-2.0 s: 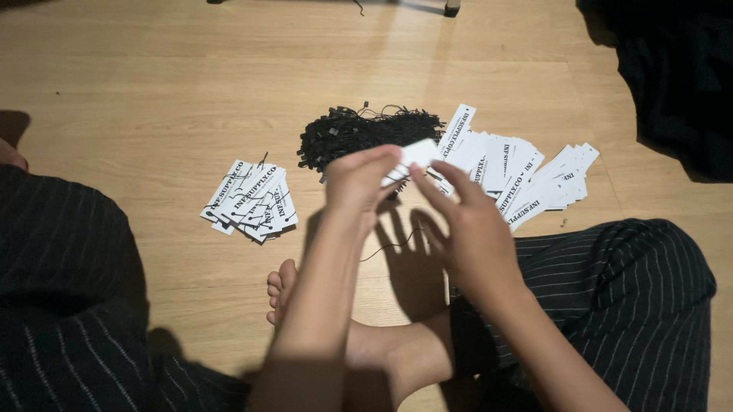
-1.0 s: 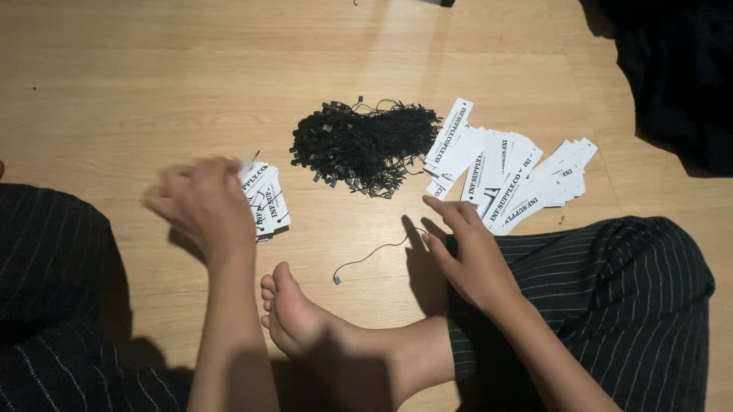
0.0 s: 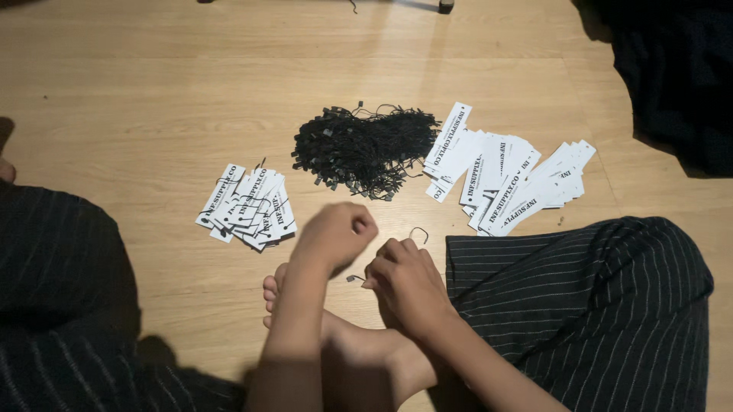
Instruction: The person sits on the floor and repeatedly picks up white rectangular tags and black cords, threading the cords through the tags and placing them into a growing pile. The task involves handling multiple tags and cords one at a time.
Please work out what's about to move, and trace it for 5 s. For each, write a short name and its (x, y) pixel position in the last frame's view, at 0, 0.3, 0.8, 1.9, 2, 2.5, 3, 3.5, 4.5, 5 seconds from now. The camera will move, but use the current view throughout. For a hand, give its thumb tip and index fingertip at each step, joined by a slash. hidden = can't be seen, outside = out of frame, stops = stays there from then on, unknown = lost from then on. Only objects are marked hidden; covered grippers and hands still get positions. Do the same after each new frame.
black cord with plastic clasp: (362, 279) (412, 230) (398, 212) (412, 237) (413, 241) (412, 244) (412, 248) (411, 233) (411, 198) (435, 228)
white rectangular tag: hidden hidden hidden (476, 213) (474, 219) (412, 233) (389, 212) (391, 202) (366, 161) (424, 197)
left hand: (366, 231)/(371, 240) (389, 247)/(388, 256) (350, 170)/(359, 180) (397, 233)/(400, 198) (396, 230)/(399, 198) (411, 258)/(401, 229) (405, 239)/(375, 206) (384, 244)/(370, 209) (388, 184)/(361, 166) (427, 205)/(428, 193)
right hand: (363, 285)/(373, 283) (384, 260)/(388, 266) (420, 227)/(414, 235) (439, 240)/(444, 245) (441, 248)/(441, 249) (393, 287)/(392, 290) (418, 244)/(422, 231) (431, 225)/(425, 213) (458, 213)/(452, 212) (441, 218)/(440, 213)

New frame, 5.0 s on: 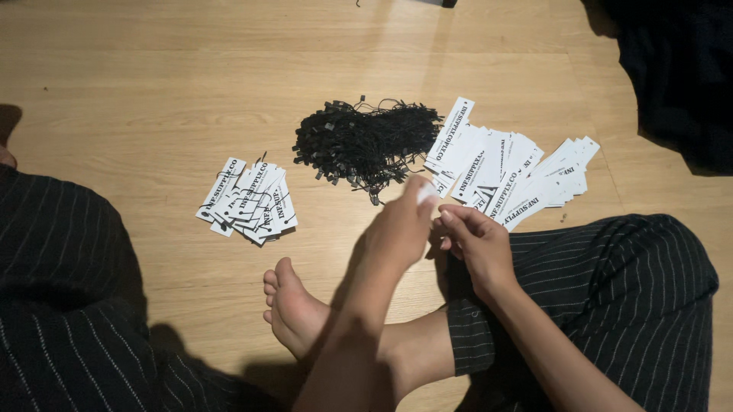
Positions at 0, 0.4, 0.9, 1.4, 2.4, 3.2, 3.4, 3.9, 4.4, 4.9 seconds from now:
black cord with plastic clasp: (436, 223) (441, 217) (450, 206) (432, 201) (394, 189) (440, 210) (430, 214) (404, 225) (397, 229) (389, 234)
white rectangular tag: (426, 192) (424, 198) (442, 207) (425, 199) (389, 182) (443, 207) (459, 194) (416, 243) (438, 205) (408, 245)
left hand: (429, 200)/(430, 188) (429, 199)/(433, 199) (441, 208)/(452, 210) (436, 212)/(447, 218) (387, 189)/(399, 171) (460, 216)/(444, 215) (417, 181)/(419, 191) (402, 226)/(402, 221) (425, 195)/(419, 201) (394, 240)/(389, 248)
right hand: (443, 214)/(441, 209) (450, 213)/(452, 206) (447, 214)/(466, 198) (442, 219)/(463, 200) (491, 199)/(489, 197) (436, 229)/(433, 222) (439, 219)/(431, 216) (426, 222)/(425, 222) (420, 233)/(417, 230) (418, 225)/(414, 225)

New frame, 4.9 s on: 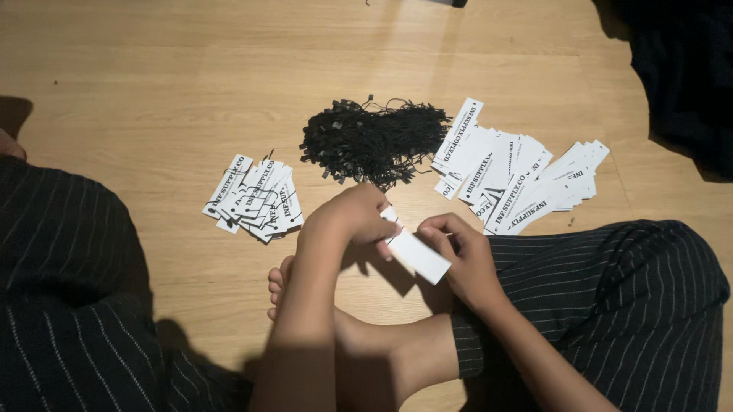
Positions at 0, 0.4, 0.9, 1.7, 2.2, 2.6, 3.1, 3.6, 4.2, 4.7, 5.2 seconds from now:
black cord with plastic clasp: (395, 235) (408, 226) (424, 215) (248, 168) (238, 178) (235, 182) (231, 188) stops
white rectangular tag: (415, 246) (437, 214) (430, 215) (241, 171) (233, 181) (229, 188) stops
black cord with plastic clasp: hidden hidden hidden (382, 198) (382, 198) (382, 198) (382, 198) (395, 205) (423, 177) (447, 233) hidden
left hand: (399, 241)/(395, 249) (422, 206)/(409, 186) (421, 203)/(432, 201) (236, 181)/(225, 180) (245, 200)/(225, 213) (257, 181)/(256, 176) (375, 208)/(363, 200) (391, 213)/(383, 209) (403, 177)/(408, 196) (457, 211)/(461, 224) (480, 236)/(478, 250)
right hand: (424, 226)/(420, 226) (436, 229)/(433, 224) (439, 227)/(432, 213) (453, 217)/(454, 200) (457, 221)/(453, 198) (429, 230)/(431, 203) (416, 245)/(408, 216) (412, 241)/(411, 215) (409, 232)/(426, 200) (423, 232)/(427, 231) (435, 244)/(485, 190)

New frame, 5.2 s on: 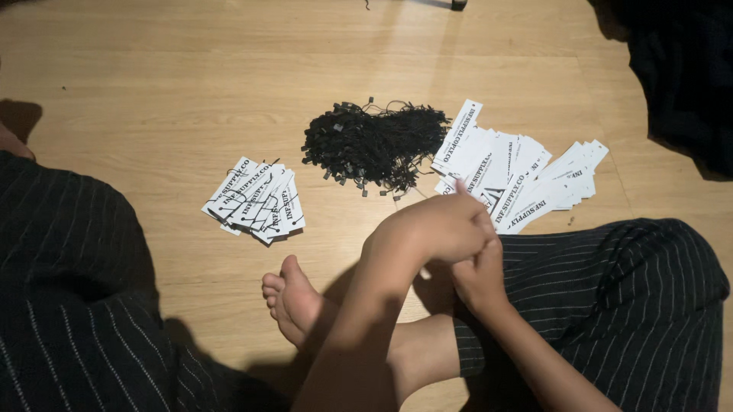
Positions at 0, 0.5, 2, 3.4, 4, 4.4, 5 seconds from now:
black cord with plastic clasp: hidden hidden (444, 251) hidden hidden (465, 187) (446, 196)
white rectangular tag: hidden hidden hidden hidden (445, 195) (440, 207) (421, 236)
left hand: (478, 234)/(476, 248) (492, 137)/(522, 134) (297, 138)/(302, 136) (438, 209)/(422, 210) (423, 213)/(437, 192) (416, 206)/(427, 208) (432, 229)/(439, 231)
right hand: (435, 243)/(483, 189) (449, 218)/(444, 234) (451, 225)/(448, 218) (503, 166)/(494, 179) (471, 167)/(471, 167) (465, 186)/(462, 178) (431, 223)/(429, 228)

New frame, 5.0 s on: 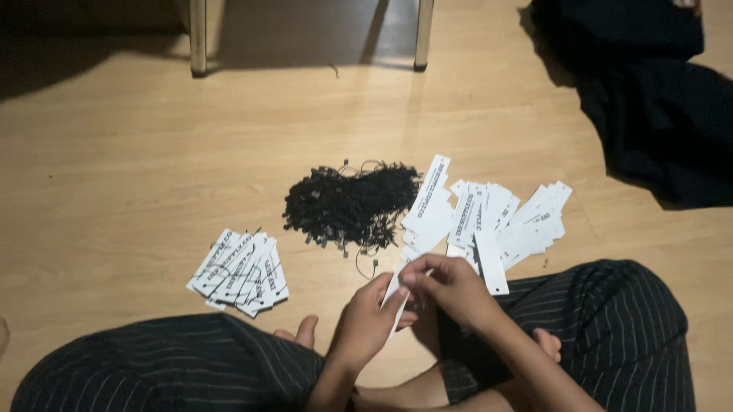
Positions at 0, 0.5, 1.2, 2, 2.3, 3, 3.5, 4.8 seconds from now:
black cord with plastic clasp: (415, 253) (400, 263) (399, 256) (406, 255) (397, 267) hidden hidden (396, 258)
white rectangular tag: (395, 293) (386, 279) (389, 285) (395, 272) (405, 298) (393, 270) (392, 271) hidden
left hand: (404, 286)/(412, 286) (393, 273)/(404, 268) (393, 265)/(398, 259) (377, 272)/(360, 253) (408, 276)/(404, 257) (396, 273)/(406, 258) (397, 275)/(405, 253) (400, 268)/(398, 266)
right hand: (404, 277)/(403, 282) (403, 264)/(403, 273) (405, 264)/(400, 261) (412, 254)/(409, 251) (405, 266)/(399, 265) (409, 260)/(415, 266) (411, 257)/(416, 258) (399, 273)/(395, 275)

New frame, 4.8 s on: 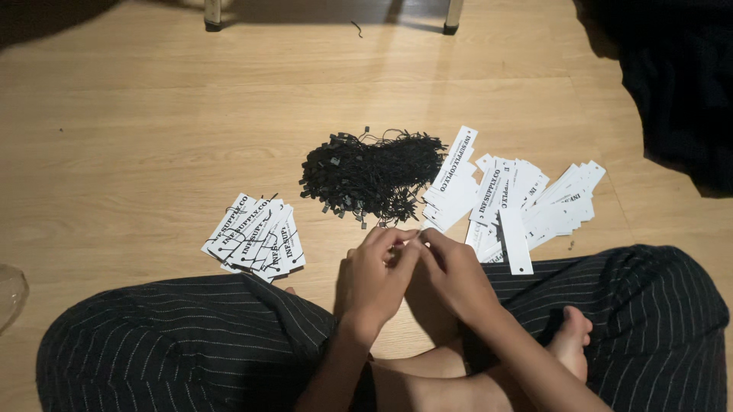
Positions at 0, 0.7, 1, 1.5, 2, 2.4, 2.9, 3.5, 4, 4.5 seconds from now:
black cord with plastic clasp: (417, 233) (421, 236) (407, 230) (398, 247) (398, 237) (401, 243) (347, 213) (247, 188) (261, 216) (259, 223)
white rectangular tag: hidden (413, 256) (391, 256) (411, 264) (395, 237) (403, 239) (348, 200) (248, 177) (265, 213) (258, 223)
left hand: (422, 244)/(419, 242) (391, 223)/(403, 234) (373, 239)/(380, 238) (394, 240)/(401, 239) (391, 229)/(386, 229) (393, 223)/(404, 236) (342, 207)/(338, 213) (235, 183)/(229, 188) (256, 219)/(231, 224) (367, 229)/(351, 210)
right hand: (418, 250)/(413, 251) (470, 211)/(459, 205) (446, 209)/(433, 209) (425, 224)/(416, 226) (414, 231)/(410, 225) (411, 240)/(404, 232) (403, 257)/(390, 240) (402, 261)/(388, 244) (402, 260)/(390, 244) (407, 260)/(402, 246)

